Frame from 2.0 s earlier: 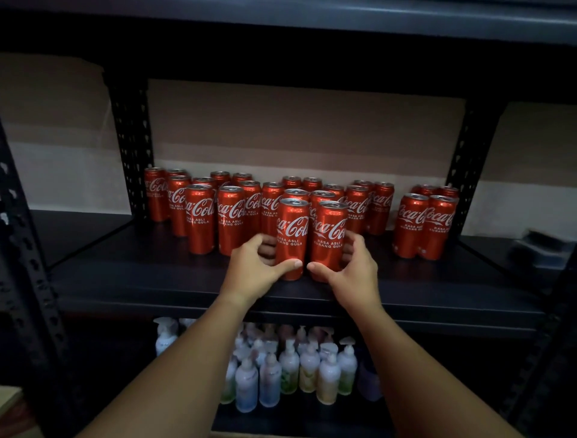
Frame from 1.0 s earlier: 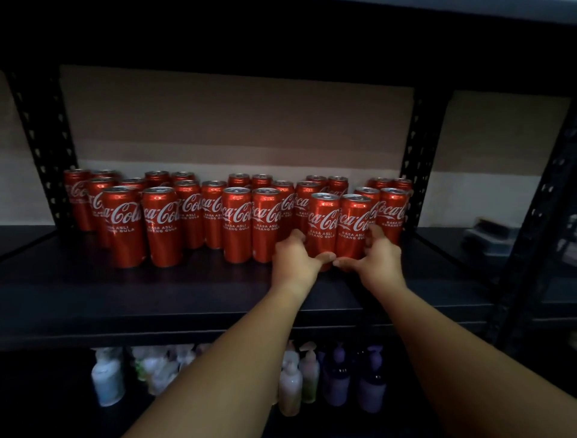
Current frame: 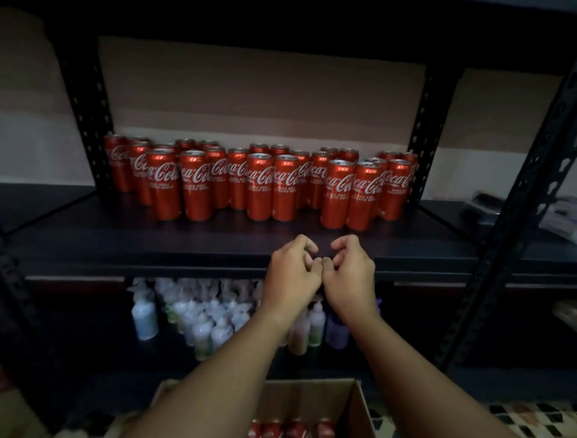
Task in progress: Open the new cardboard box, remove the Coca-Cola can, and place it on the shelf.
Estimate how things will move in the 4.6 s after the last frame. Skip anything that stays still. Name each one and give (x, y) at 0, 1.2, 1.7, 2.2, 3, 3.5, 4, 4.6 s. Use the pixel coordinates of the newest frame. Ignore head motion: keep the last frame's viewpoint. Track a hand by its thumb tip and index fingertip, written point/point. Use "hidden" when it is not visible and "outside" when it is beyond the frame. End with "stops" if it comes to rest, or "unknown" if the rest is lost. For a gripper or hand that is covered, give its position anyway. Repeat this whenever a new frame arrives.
red Coca-Cola can: hidden hidden outside (197, 368) (62, 192) (67, 190) (75, 185) (73, 183)
red Coca-Cola can: hidden outside outside (227, 386) (121, 201) (114, 195) (117, 189) (113, 187)
right hand: (327, 261)/(333, 250) outside (227, 423)/(230, 418) (215, 363)/(229, 347) (99, 171)/(127, 156) (96, 172)/(125, 153) (95, 177)/(133, 155) (98, 192)/(133, 161)

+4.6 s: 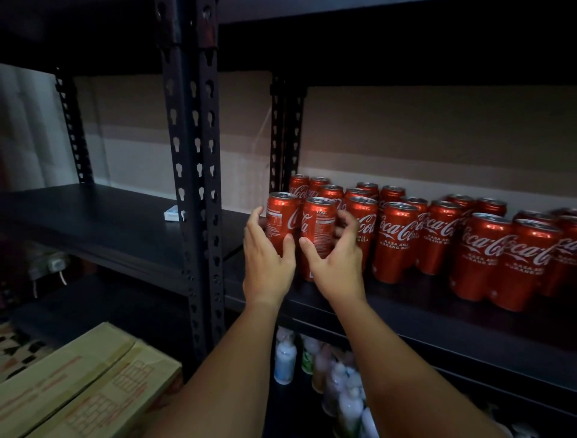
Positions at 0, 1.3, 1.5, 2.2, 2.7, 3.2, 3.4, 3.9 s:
left hand: (286, 235)/(258, 208) (291, 248)/(261, 215) (293, 249)/(268, 214) (294, 242)/(271, 216) (290, 240)/(271, 218) (288, 244)/(272, 225) (288, 244)/(274, 232) (284, 250)/(276, 242)
right hand: (304, 241)/(339, 211) (300, 242)/(337, 218) (304, 242)/(338, 217) (303, 246)/(326, 228) (300, 249)/(330, 218) (304, 250)/(336, 214) (305, 252)/(334, 220) (310, 256)/(331, 226)

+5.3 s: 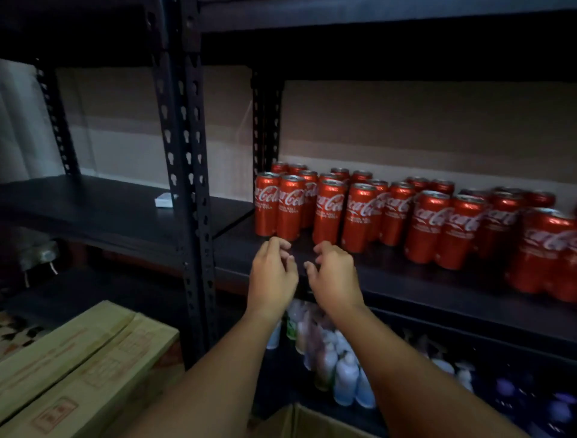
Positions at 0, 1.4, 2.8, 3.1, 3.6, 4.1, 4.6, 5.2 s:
red Coca-Cola can: hidden outside outside (443, 415) (497, 294) (493, 266) (486, 255) (475, 253)
red Coca-Cola can: hidden outside outside (487, 436) (547, 310) (538, 277) (528, 264) (528, 263)
left hand: (290, 258)/(290, 250) outside outside/(405, 426) (471, 429)/(440, 354) (540, 301)/(499, 229) (530, 272)/(487, 209) (524, 263)/(480, 201) (490, 279)/(459, 234)
right hand: (308, 263)/(315, 250) outside outside (488, 434)/(499, 385) (554, 300)/(574, 250) (546, 263)/(565, 222) (535, 252)/(557, 216) (510, 278)/(544, 261)

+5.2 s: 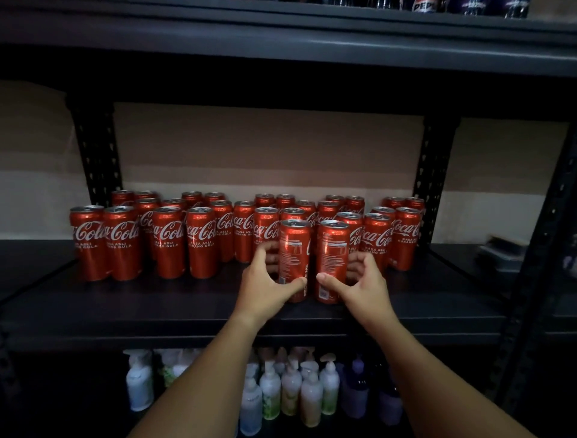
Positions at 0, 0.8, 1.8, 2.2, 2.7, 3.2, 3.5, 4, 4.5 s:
left hand: (306, 281)/(282, 245) (313, 278)/(283, 246) (307, 283)/(286, 254) (313, 286)/(289, 265) (315, 285)/(290, 261) (312, 284)/(289, 262) (312, 284)/(289, 265) (310, 284)/(287, 255) (310, 282)/(286, 256)
right hand: (318, 278)/(344, 256) (314, 289)/(348, 252) (320, 292)/(348, 251) (316, 291)/(344, 253) (311, 293)/(346, 249) (314, 293)/(347, 248) stops

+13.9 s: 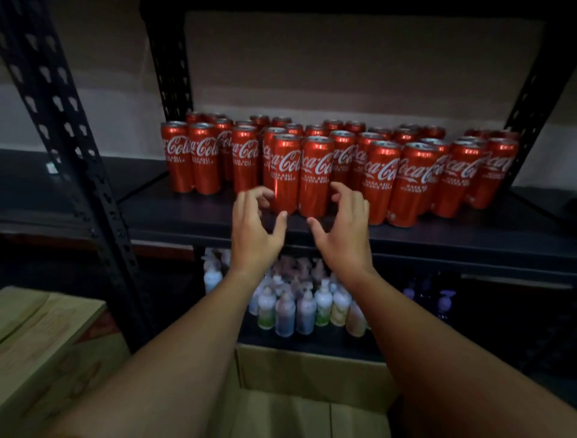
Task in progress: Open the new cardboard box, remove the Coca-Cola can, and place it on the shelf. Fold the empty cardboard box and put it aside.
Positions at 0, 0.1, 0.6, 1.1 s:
open brown cardboard box: (311, 402) (311, 402) outside outside
left hand: (286, 217)/(272, 196) (287, 260)/(282, 248) (246, 355)/(245, 327) (233, 365)/(241, 348)
right hand: (310, 189)/(323, 155) (313, 252)/(321, 226) (372, 384)/(372, 351) (407, 393)/(403, 367)

